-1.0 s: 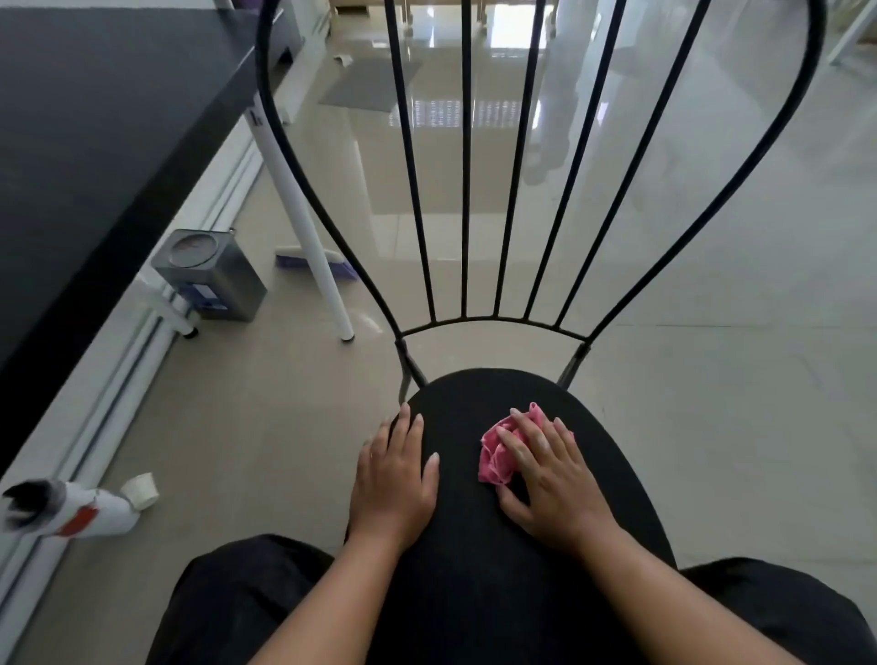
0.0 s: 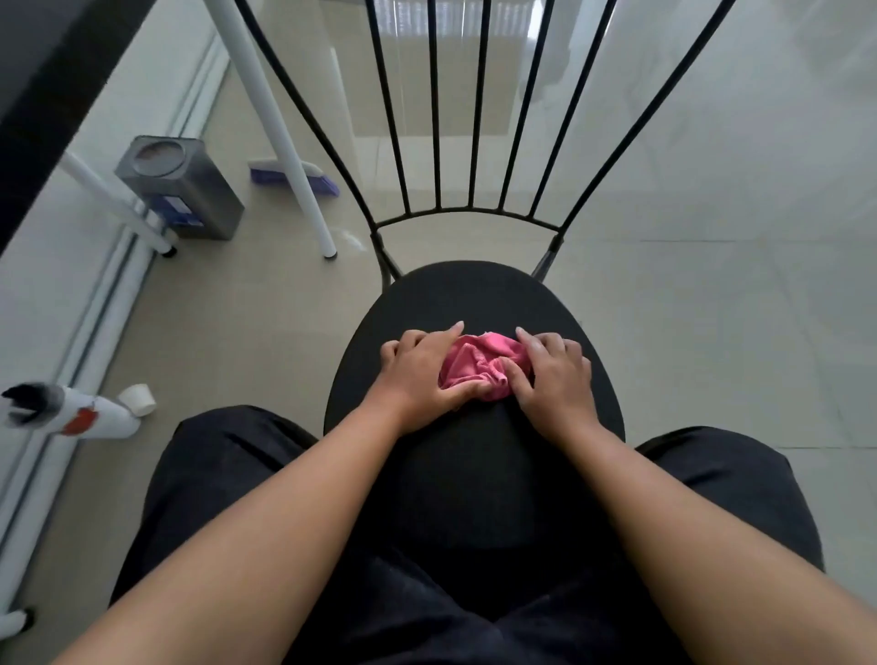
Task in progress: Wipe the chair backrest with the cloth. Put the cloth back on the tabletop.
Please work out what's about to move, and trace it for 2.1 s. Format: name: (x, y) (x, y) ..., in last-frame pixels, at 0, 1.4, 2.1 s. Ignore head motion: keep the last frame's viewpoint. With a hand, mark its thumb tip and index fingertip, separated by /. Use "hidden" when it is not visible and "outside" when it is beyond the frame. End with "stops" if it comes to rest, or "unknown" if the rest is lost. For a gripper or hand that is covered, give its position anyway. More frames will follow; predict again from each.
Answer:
pink cloth: (484, 365) outside outside
left hand: (483, 377)/(459, 323) outside outside
right hand: (506, 358)/(522, 330) outside outside

